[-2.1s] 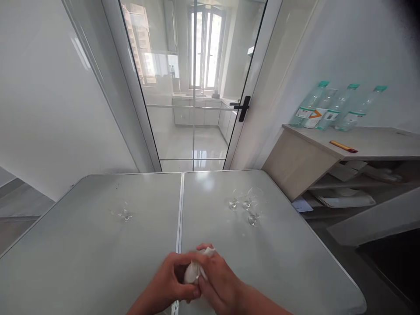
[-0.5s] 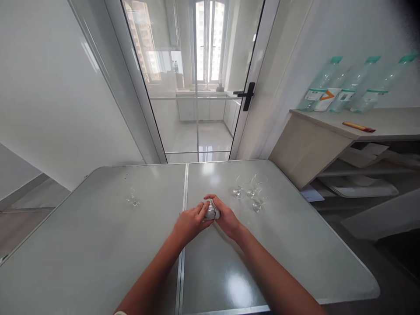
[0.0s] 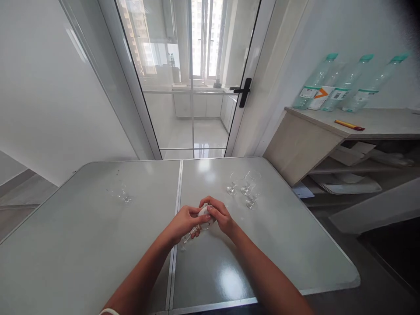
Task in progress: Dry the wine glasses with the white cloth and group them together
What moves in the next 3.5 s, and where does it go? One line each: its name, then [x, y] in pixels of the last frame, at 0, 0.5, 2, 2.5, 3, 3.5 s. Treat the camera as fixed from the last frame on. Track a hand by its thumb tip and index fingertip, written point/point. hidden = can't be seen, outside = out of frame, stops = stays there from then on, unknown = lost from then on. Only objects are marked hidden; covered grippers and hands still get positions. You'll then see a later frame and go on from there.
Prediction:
white cloth: [205, 215] [211, 219] [223, 183] [211, 200] [197, 202] [206, 203]
small clear wine glass: [198, 224] [202, 227] [197, 208] [201, 220] [194, 212] [199, 212]
left hand: [212, 216]/[209, 223] [210, 214]/[210, 226] [200, 204]/[198, 194] [201, 213]/[194, 209] [200, 211]/[188, 204] [208, 217]/[199, 203]
right hand: [208, 206]/[202, 209] [211, 210]/[204, 213] [239, 186]/[240, 179] [223, 191]/[220, 202] [201, 216]/[194, 200] [206, 203]/[203, 202]

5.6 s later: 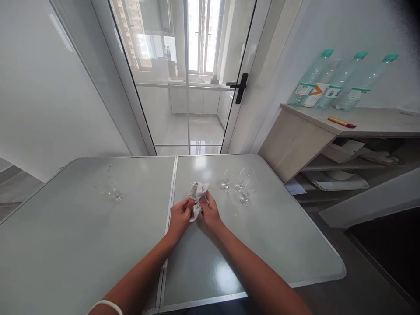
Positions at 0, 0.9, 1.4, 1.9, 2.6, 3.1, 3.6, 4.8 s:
white cloth: [198, 198] [204, 198] [201, 198] [198, 202] [197, 202] [190, 210] [194, 207] [199, 197]
small clear wine glass: [193, 199] [198, 203] [192, 202] [190, 203] [187, 206] [182, 201] [186, 205] [185, 195]
left hand: [195, 201]/[195, 211] [196, 208]/[197, 211] [195, 205]/[197, 211] [191, 203]/[196, 208] [183, 199]/[181, 187] [183, 199]/[182, 187] [184, 199]/[186, 190] [188, 202]/[184, 187]
right hand: [202, 194]/[196, 189] [207, 190]/[202, 191] [204, 193]/[194, 191] [190, 204]/[190, 206] [202, 193]/[200, 192] [185, 209]/[183, 209] [188, 207]/[191, 214] [196, 203]/[192, 197]

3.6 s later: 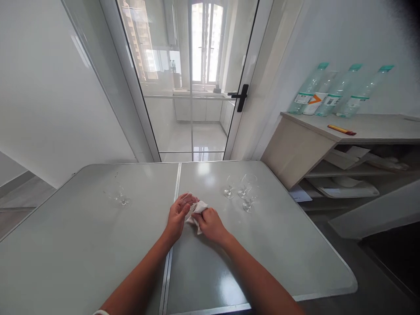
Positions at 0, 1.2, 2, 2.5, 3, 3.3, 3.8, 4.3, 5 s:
white cloth: [198, 213] [203, 203] [203, 205] [195, 211] [201, 210] [209, 203] [217, 197] [192, 209] [203, 222]
small clear wine glass: [190, 210] [189, 200] [195, 210] [193, 212] [192, 205] [192, 204] [192, 204] [187, 202] [189, 205]
left hand: [188, 204]/[190, 195] [192, 207]/[188, 193] [193, 210]/[198, 196] [198, 213]/[200, 199] [189, 205]/[190, 193] [184, 201]/[187, 191] [182, 199]/[184, 190] [185, 201]/[186, 191] [184, 207]/[191, 195]
right hand: [192, 212]/[194, 219] [199, 208]/[196, 203] [201, 204]/[196, 192] [196, 211]/[192, 197] [196, 211]/[199, 217] [213, 206]/[209, 199] [217, 196]/[218, 186] [196, 214]/[193, 214] [199, 213]/[196, 210]

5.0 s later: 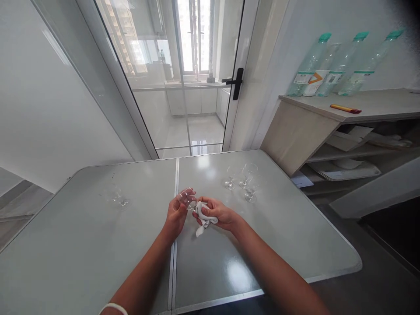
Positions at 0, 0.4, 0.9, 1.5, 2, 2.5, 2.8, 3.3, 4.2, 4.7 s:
white cloth: [205, 217] [205, 197] [205, 206] [200, 214] [214, 195] [208, 203] [211, 196] hidden hidden hidden
small clear wine glass: [189, 201] [189, 197] [190, 199] [186, 198] [187, 197] [188, 201] [191, 202] [194, 199] [211, 194] [218, 194]
left hand: [183, 204]/[190, 191] [188, 203]/[185, 187] [182, 201]/[188, 190] [185, 199]/[186, 189] [191, 202]/[180, 188] [196, 208]/[185, 192] [196, 206]/[184, 192] [199, 204]/[188, 187] [190, 197]/[185, 188] [188, 195]/[185, 190]
right hand: [200, 209]/[196, 206] [207, 192]/[203, 187] [205, 191]/[199, 200] [196, 219]/[192, 215] [213, 191]/[213, 189] [205, 193]/[205, 202] [210, 198]/[209, 195] [205, 229]/[194, 210] [213, 227]/[208, 203] unknown

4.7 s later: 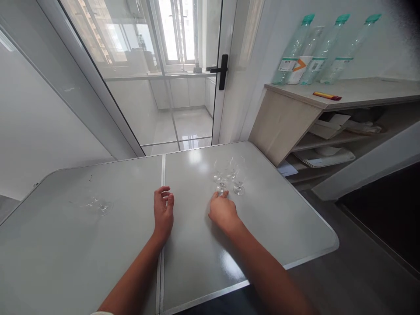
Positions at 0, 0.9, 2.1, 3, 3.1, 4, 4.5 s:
white cloth: hidden [182, 218] [190, 202] [184, 198] [179, 208] [178, 208] [180, 205]
small clear wine glass: [207, 189] [221, 186] stops
small clear wine glass: [100, 204] [85, 216] [175, 197] [181, 202] [181, 207] [182, 206] [185, 204]
left hand: [172, 194]/[169, 189] [87, 215]/[74, 206] [176, 207]/[167, 190] [178, 213]/[176, 197] [180, 215]/[179, 199] [185, 216]/[180, 201] [188, 214]/[184, 199]

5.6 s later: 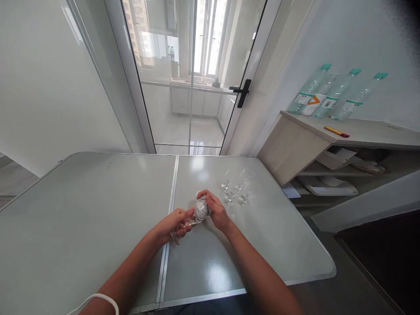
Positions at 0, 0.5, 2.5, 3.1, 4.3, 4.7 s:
white cloth: [201, 209] [197, 203] [189, 205] [199, 195] [195, 198] [195, 204]
small clear wine glass: [193, 218] [192, 207] hidden [185, 204] stops
left hand: [195, 209]/[192, 224] [196, 214]/[192, 209] [194, 215]/[191, 215] [182, 198]/[181, 209] [189, 204]/[189, 207] [189, 205]/[186, 208]
right hand: [206, 194]/[199, 199] [203, 197]/[196, 197] [192, 221]/[179, 211] [197, 202]/[184, 203] [204, 195]/[189, 201] [194, 203]/[188, 203]

